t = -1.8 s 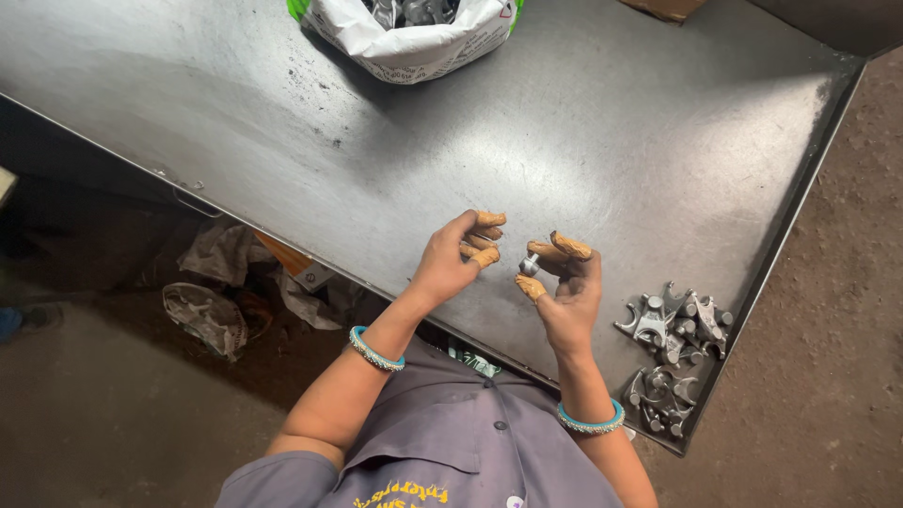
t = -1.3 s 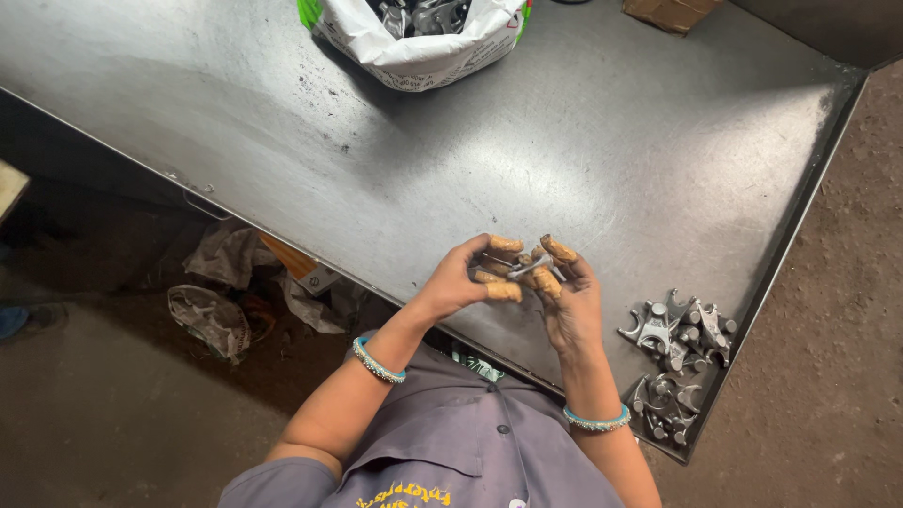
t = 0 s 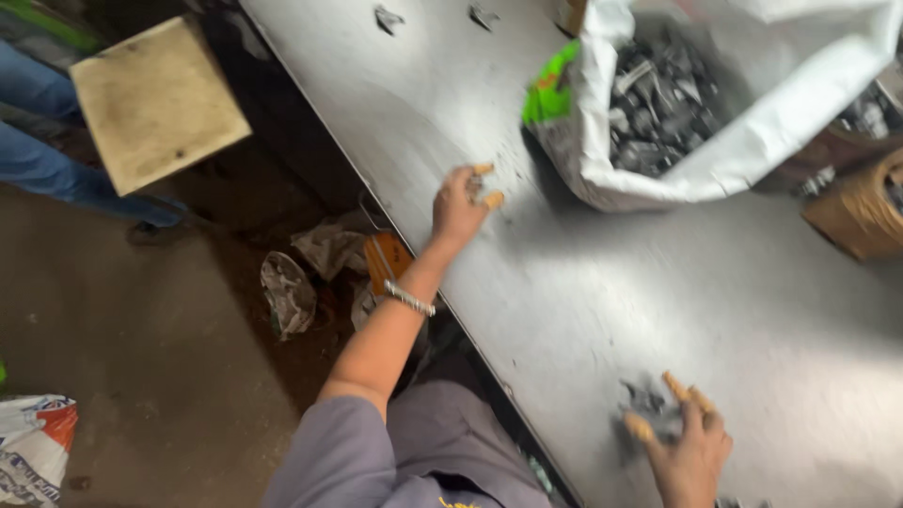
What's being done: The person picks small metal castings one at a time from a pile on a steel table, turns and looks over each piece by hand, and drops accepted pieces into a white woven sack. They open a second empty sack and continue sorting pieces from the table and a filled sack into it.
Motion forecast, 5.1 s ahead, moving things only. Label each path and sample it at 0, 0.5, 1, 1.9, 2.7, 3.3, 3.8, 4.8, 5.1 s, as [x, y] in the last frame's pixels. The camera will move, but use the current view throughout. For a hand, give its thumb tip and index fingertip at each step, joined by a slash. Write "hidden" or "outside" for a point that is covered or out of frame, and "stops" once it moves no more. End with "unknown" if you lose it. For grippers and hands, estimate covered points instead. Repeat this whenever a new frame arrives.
forked metal casting: [645, 399] hidden hidden [667, 492] outside hidden hidden hidden hidden
forked metal casting: [387, 18] [391, 75] [496, 73] [614, 423] [689, 486] [697, 466] [673, 433] [693, 449] [693, 449]
forked metal casting: [483, 17] [483, 17] [543, 68] [688, 458] outside outside [724, 479] [734, 497] [716, 493]
left hand: [504, 196]/[489, 166] [422, 77]/[366, 33] [524, 91]/[523, 59] [601, 415]/[620, 395] [668, 472]/[707, 442] [682, 458]/[726, 410] [664, 450]/[685, 415] [700, 471]/[698, 467] [679, 457]/[676, 462]
right hand: [635, 421]/[671, 390] [635, 479]/[666, 448] unknown

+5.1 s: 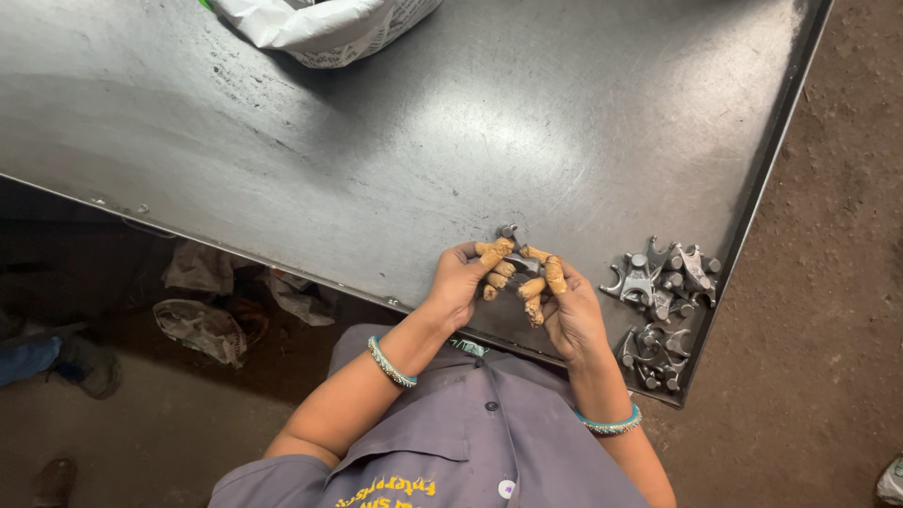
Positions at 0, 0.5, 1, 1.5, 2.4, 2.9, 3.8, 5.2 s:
forked metal casting: [506, 236] [463, 235] [474, 242] [478, 253] [470, 255] [443, 243] hidden hidden
forked metal casting: [521, 264] [510, 236] [523, 261] [524, 262] [513, 255] [498, 259] hidden hidden
forked metal casting: hidden hidden hidden hidden hidden [203, 110] [203, 110] [279, 134]
left hand: [498, 250]/[502, 254] [450, 219]/[445, 223] [458, 228]/[461, 225] [492, 249]/[492, 242] [485, 246]/[486, 246] [458, 234]/[448, 220] [53, 37]/outside [183, 218]/[163, 202]
right hand: [555, 263]/[531, 255] [493, 252]/[513, 218] [532, 275]/[549, 242] [546, 260]/[549, 230] [515, 268]/[526, 247] [513, 260]/[526, 243] [517, 269]/[520, 230] [308, 168]/[281, 113]

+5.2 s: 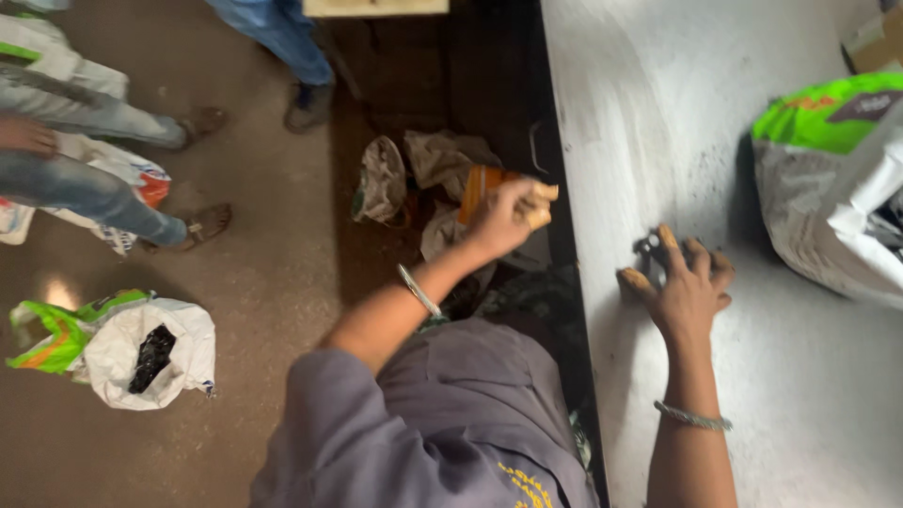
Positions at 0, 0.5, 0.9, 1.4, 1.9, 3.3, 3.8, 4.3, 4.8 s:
white putty sack with blue and orange print: [487, 205] [487, 205] [487, 205] [487, 205] [500, 188] outside outside outside outside
forked metal casting: [650, 250] [645, 258] [642, 266] [646, 264] [650, 244] hidden hidden hidden hidden
left hand: [549, 211]/[555, 191] [586, 214]/[587, 192] [502, 201]/[487, 185] [438, 247]/[433, 264] [485, 227]/[472, 231] outside outside outside outside
right hand: [622, 277]/[660, 237] [622, 282]/[659, 243] [618, 288]/[656, 248] [620, 291]/[661, 245] [629, 284]/[654, 245] [765, 490]/[728, 443] outside outside outside

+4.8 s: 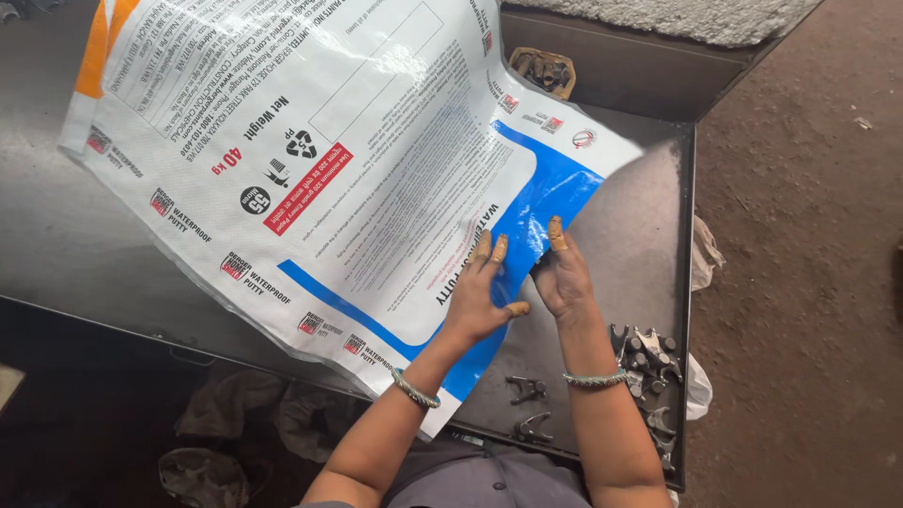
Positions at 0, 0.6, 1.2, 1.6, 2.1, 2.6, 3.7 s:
white putty sack with blue and orange print: [332, 183] [281, 135] [197, 130] [365, 307] [361, 317] [479, 291] [504, 156]
left hand: [529, 310]/[503, 232] [446, 233]/[444, 183] [379, 148]/[373, 134] [343, 218]/[358, 215] [490, 178]/[512, 196] [737, 196]/[660, 224] [334, 164]/[350, 151]
right hand: [558, 222]/[538, 211] [476, 226]/[489, 192] [452, 202]/[451, 190] [633, 152]/[613, 178] [614, 232]/[679, 68] [848, 185]/outside [640, 307]/[689, 289]

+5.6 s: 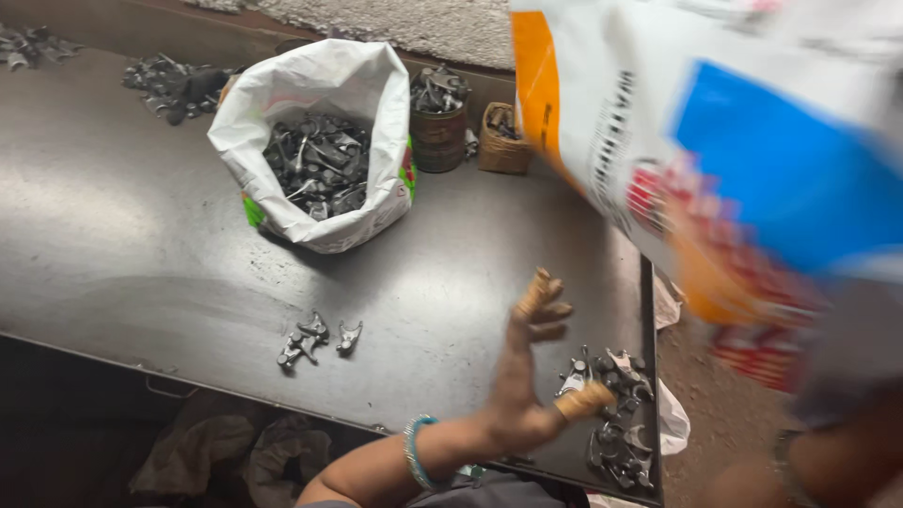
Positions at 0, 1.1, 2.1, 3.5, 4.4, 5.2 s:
white putty sack with blue and orange print: [720, 176] [550, 211] [705, 194] [572, 264] [599, 211] [705, 148]
left hand: [600, 402]/[537, 285] [399, 214]/[401, 243] [629, 429]/[523, 340] [509, 271]/[508, 293] [443, 237]/[487, 207] [448, 209]/[443, 173]
right hand: [850, 342]/outside [694, 278]/[689, 243] [860, 289]/outside [683, 278]/[702, 239] [577, 252]/[582, 233] [798, 242]/[763, 230]

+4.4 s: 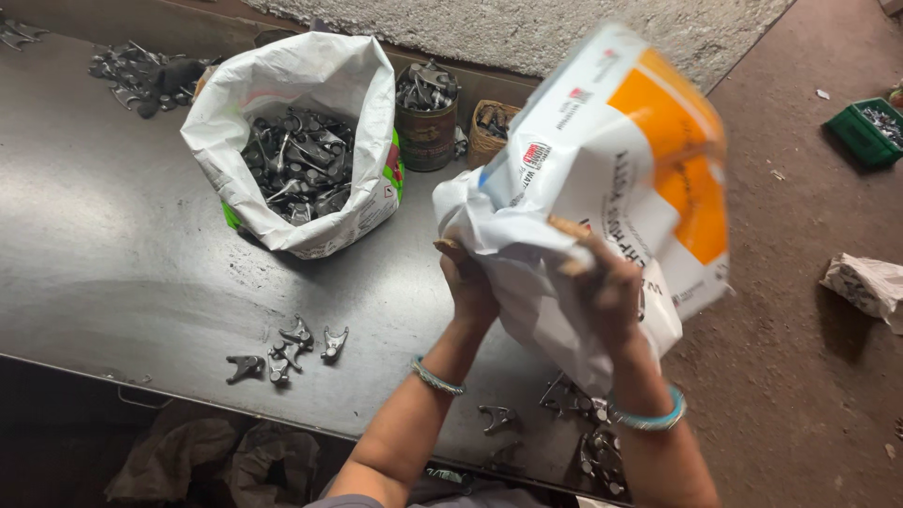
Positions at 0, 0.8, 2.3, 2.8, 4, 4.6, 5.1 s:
white putty sack with blue and orange print: [593, 219] [695, 154] [509, 278] [516, 268] [524, 231] [597, 249] [590, 250]
left hand: [434, 244]/[478, 212] [440, 219]/[434, 180] [388, 234]/[410, 262] [440, 301]/[421, 253] [439, 236]/[467, 216] [468, 255]/[468, 279] [474, 249]/[460, 246]
right hand: [570, 261]/[575, 241] [786, 249]/[751, 236] [676, 295]/[638, 286] [597, 241]/[620, 220] [555, 216]/[547, 220] [688, 160]/[686, 183] [792, 150]/[768, 133]

